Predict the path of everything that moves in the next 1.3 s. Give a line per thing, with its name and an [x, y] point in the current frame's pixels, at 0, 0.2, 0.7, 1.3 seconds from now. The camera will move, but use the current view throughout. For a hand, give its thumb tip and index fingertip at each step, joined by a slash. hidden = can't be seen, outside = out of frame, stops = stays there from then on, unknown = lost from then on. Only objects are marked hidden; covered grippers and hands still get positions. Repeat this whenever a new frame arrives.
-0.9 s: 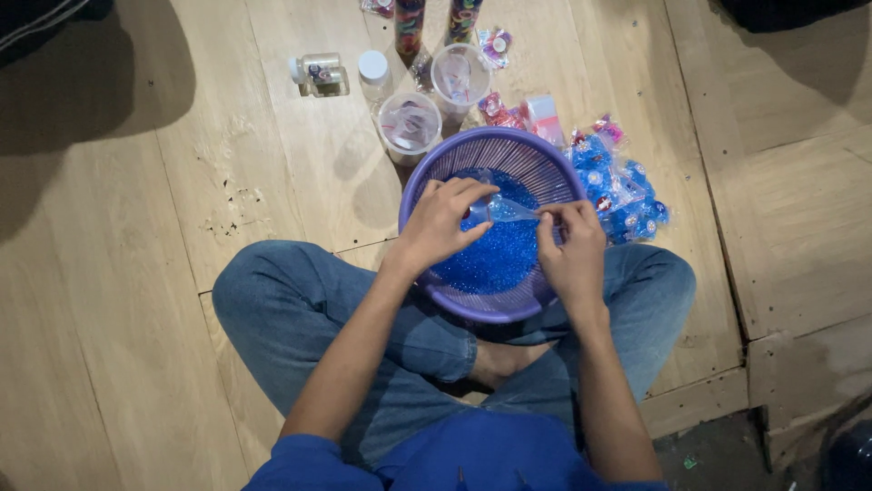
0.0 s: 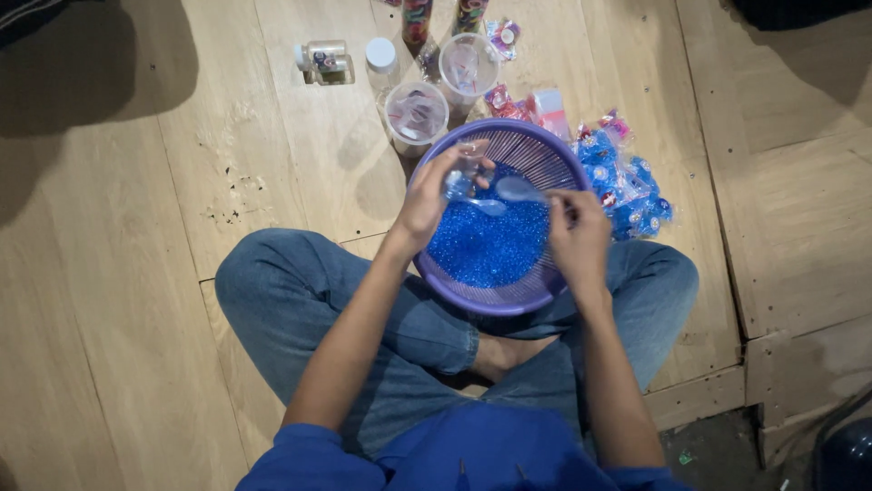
clear plastic spoon: [526, 192] [499, 212] [480, 219] [511, 209]
left hand: [452, 150]/[484, 143] [438, 145]/[477, 139] [440, 142]/[477, 136] [497, 184]/[489, 143]
right hand: [555, 200]/[547, 194] [518, 215]/[512, 212] [503, 217]/[495, 218] [546, 207]/[531, 207]

